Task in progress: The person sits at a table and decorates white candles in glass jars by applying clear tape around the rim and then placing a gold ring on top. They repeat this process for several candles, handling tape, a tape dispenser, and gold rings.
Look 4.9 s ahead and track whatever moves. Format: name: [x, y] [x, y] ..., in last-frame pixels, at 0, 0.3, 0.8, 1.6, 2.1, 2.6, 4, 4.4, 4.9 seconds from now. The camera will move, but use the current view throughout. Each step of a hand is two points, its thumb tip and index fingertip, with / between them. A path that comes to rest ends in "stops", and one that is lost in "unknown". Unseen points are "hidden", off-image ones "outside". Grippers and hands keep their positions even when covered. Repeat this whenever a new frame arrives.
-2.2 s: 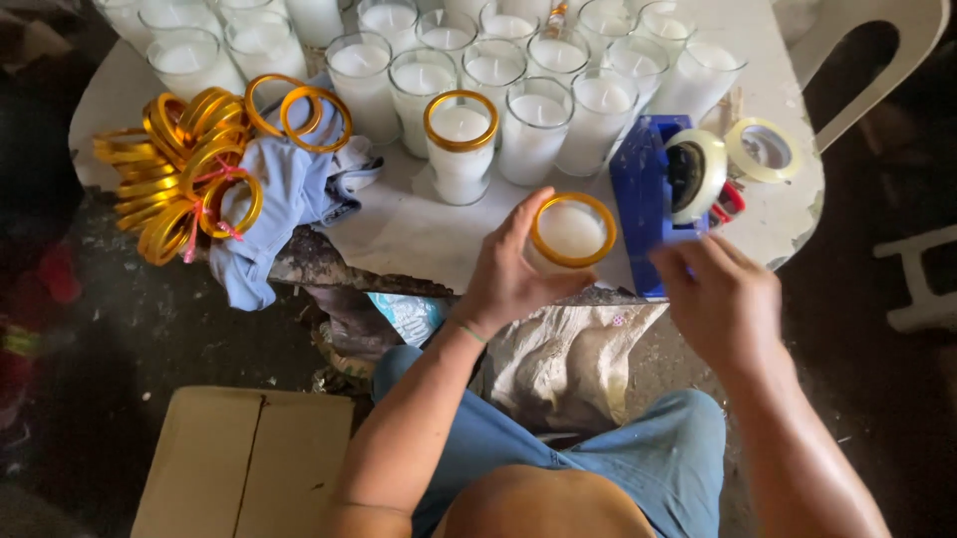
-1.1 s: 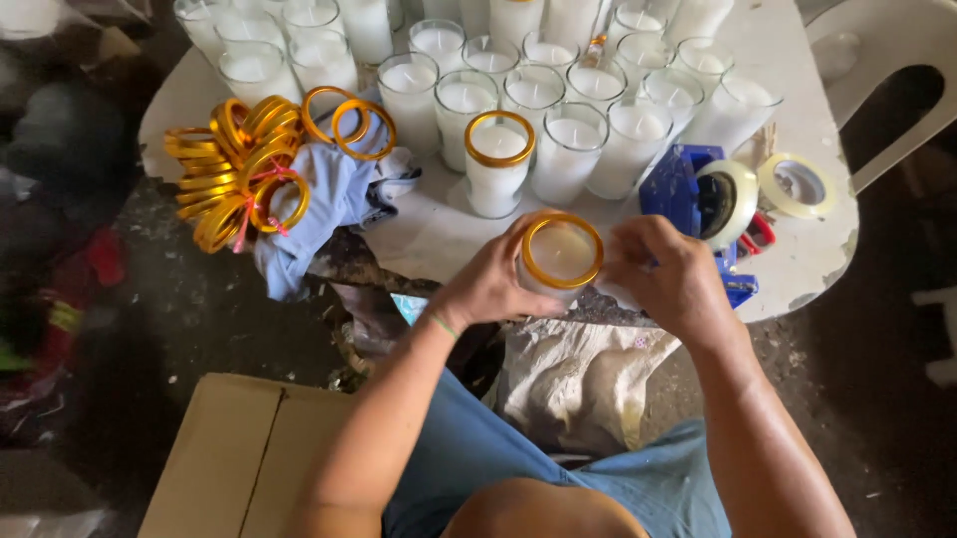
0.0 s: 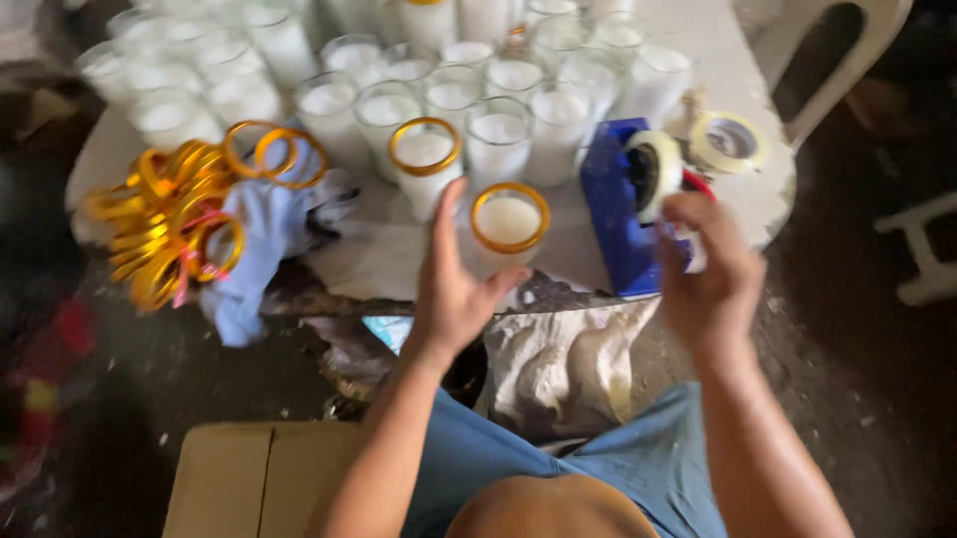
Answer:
white candle in glass jar with gold rim: [507, 229] [507, 229] [507, 229] [507, 229] [507, 229] [507, 229] [468, 241] [470, 230] [471, 226]
left hand: [530, 269]/[465, 189] [679, 327]/[681, 294] [682, 316]/[694, 302] [630, 323]/[629, 293] [445, 243]/[449, 233] [465, 210]/[452, 187] [491, 283]/[427, 206] [492, 283]/[435, 220] [497, 262]/[426, 193]
right hand: [643, 235]/[654, 203] [689, 242]/[717, 210] [722, 368]/[717, 353] [644, 318]/[635, 276] [611, 340]/[611, 299] [595, 323]/[593, 294] [554, 235]/[558, 220] [522, 237]/[521, 217] [520, 258]/[526, 249]

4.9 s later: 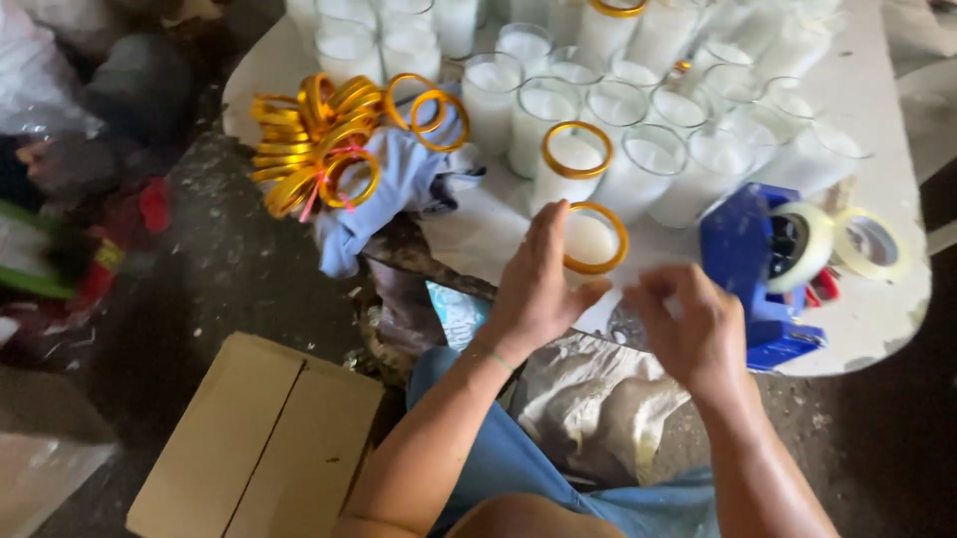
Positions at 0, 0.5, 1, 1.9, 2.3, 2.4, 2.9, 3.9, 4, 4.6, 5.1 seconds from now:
white candle in glass jar with gold rim: [588, 245] [613, 251] [616, 234] [632, 235] [590, 270] [578, 286] [565, 294] [562, 295] [564, 292] [569, 293] [571, 301]
gold ring: [440, 121] [440, 121] [437, 123] [644, 380] [688, 355] [683, 330] [694, 251] [667, 265] [585, 303] [584, 292] [663, 252]
left hand: [606, 287]/[567, 200] [626, 317]/[597, 202] [455, 164]/[456, 164] [616, 273]/[682, 219] [597, 303]/[618, 232] [584, 332]/[571, 248] [571, 347]/[528, 279] [582, 344]/[513, 275] [575, 343]/[517, 278] [573, 342]/[527, 280] [574, 344]/[536, 287]
right hand: [630, 291]/[641, 285] [637, 265]/[651, 230] [632, 274]/[657, 240] [659, 398]/[670, 355] [663, 387]/[726, 332] [661, 361]/[725, 308] [662, 276]/[720, 234] [660, 295]/[721, 245] [606, 324]/[657, 263] [596, 304]/[641, 254] [631, 278]/[669, 253]

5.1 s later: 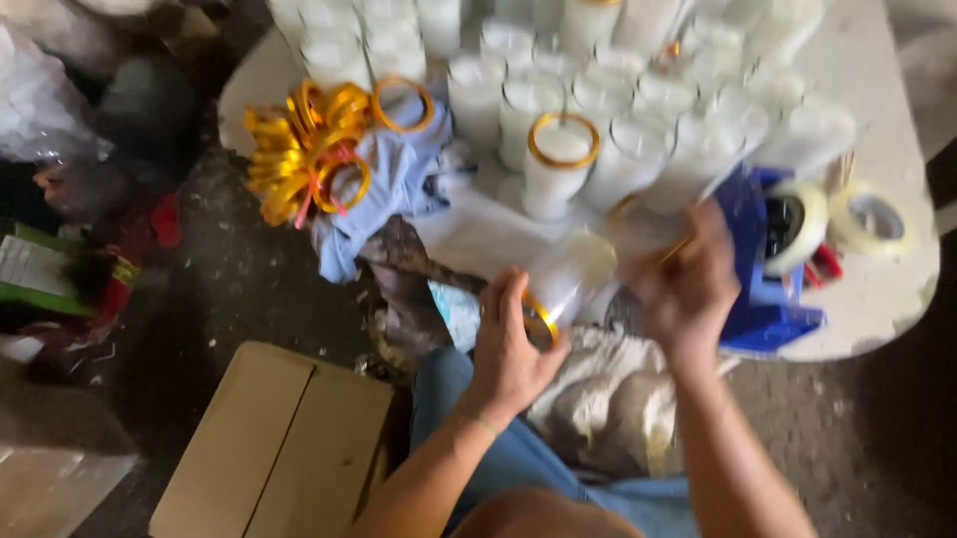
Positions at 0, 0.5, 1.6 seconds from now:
gold ring: [652, 232] [654, 220] [590, 270]
right hand: [622, 260]/[659, 232] [633, 252]/[685, 199] [594, 295]/[639, 237]

